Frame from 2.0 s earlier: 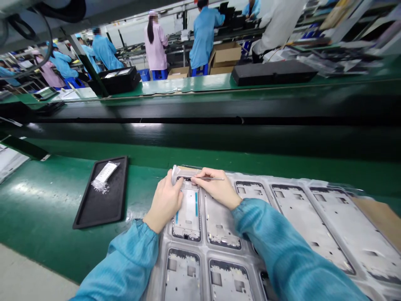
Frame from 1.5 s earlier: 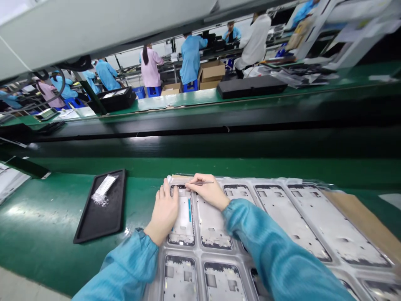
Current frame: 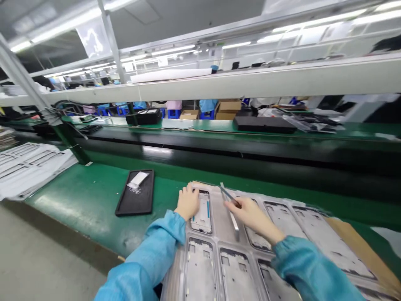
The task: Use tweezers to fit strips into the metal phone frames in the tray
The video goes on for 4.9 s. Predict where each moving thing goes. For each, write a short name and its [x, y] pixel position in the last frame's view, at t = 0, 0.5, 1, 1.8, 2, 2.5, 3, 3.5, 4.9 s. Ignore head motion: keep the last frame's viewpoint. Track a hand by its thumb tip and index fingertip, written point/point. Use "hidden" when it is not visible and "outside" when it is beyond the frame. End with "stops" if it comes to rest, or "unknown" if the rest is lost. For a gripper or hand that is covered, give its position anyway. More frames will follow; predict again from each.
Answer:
metal tweezers: [229, 197] [221, 208] [242, 204] [299, 242] [299, 243] [295, 241] [249, 193] [244, 195] [246, 196]
metal phone frame: [231, 212] [228, 221] stops
tiny strip: hidden hidden hidden [240, 215] [240, 219] [238, 220] [231, 194] [226, 194] [228, 195]
left hand: [197, 200]/[197, 193] [138, 193]/[139, 195] [149, 184]/[145, 191] [237, 215]/[232, 213] [237, 217]/[232, 216] [238, 225]/[233, 214] [221, 207]/[217, 195] stops
right hand: [224, 203]/[238, 213] [221, 211]/[227, 222] [237, 203]/[246, 220] [261, 231]/[270, 234] [262, 235]/[276, 238] [260, 234]/[274, 245] [232, 192]/[237, 197] [229, 195]/[232, 199] [231, 194]/[233, 200]

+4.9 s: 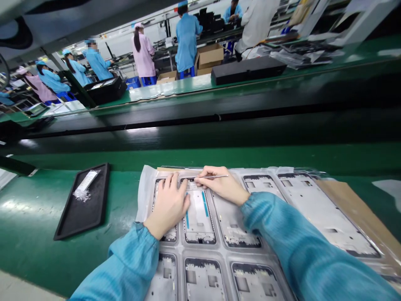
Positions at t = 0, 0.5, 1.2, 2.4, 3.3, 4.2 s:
metal tweezers: [213, 176] [212, 181] [212, 176] [216, 172] [246, 189] [231, 207]
left hand: [186, 194]/[187, 181] [185, 194]/[186, 181] [184, 194]/[186, 180] [182, 195]/[185, 180] [164, 191]/[164, 178] [93, 193]/[92, 195]
right hand: [194, 180]/[200, 184] [194, 182]/[199, 187] [192, 179]/[198, 182] [199, 171]/[204, 174] [221, 197]/[247, 203] [231, 210]/[246, 222]

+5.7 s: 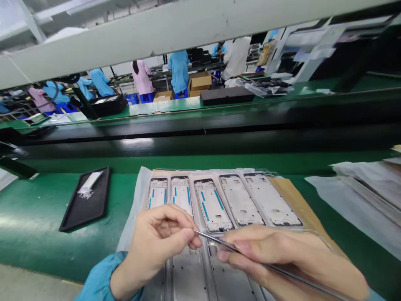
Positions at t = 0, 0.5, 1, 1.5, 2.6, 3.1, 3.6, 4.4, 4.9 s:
metal tweezers: [263, 263] [230, 167] [227, 175] [226, 175] [256, 203] hidden hidden [226, 196] [228, 156]
metal phone frame: [240, 202] [240, 202] [240, 202] [240, 202] [240, 202] [240, 202] [238, 197] [236, 190] [238, 190]
tiny strip: [194, 232] [210, 176] [208, 179] [208, 179] hidden hidden hidden hidden hidden
left hand: [197, 232]/[191, 234] [202, 194]/[196, 180] [204, 196]/[199, 179] [200, 196]/[201, 183] [218, 217]/[207, 199] [90, 195]/[95, 196] [82, 199]/[83, 202] [84, 193]/[79, 205] [74, 199]/[74, 201]
right hand: [228, 259]/[240, 267] [214, 172]/[219, 175] [209, 178]/[214, 182] [210, 178]/[215, 182] [245, 203]/[256, 215] unknown

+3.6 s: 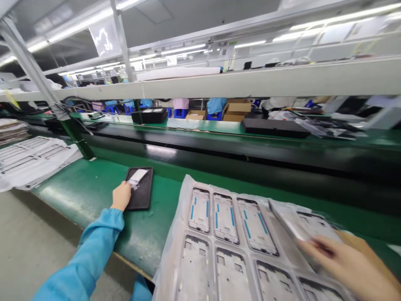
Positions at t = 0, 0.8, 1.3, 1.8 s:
metal tweezers: hidden [274, 230] [279, 190] [288, 211]
metal phone frame: [297, 236] [295, 230] [295, 231] [304, 250]
left hand: [129, 187]/[127, 190] [132, 183]/[126, 191] [124, 185]/[123, 187] [163, 190]/[160, 189]

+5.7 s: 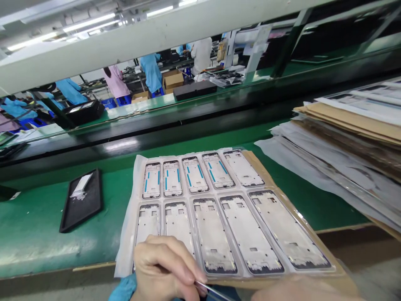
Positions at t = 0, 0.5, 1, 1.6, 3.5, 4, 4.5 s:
metal tweezers: hidden hidden hidden [233, 146] hidden hidden [218, 178]
metal phone frame: [242, 168] [242, 168] [242, 168] [242, 168] hidden hidden [216, 177]
left hand: outside/[194, 282] outside/[180, 274] [209, 237]/[215, 199] [212, 170]/[206, 157] [212, 165]/[207, 160] [99, 187]/[103, 186] [74, 204]/[74, 209]

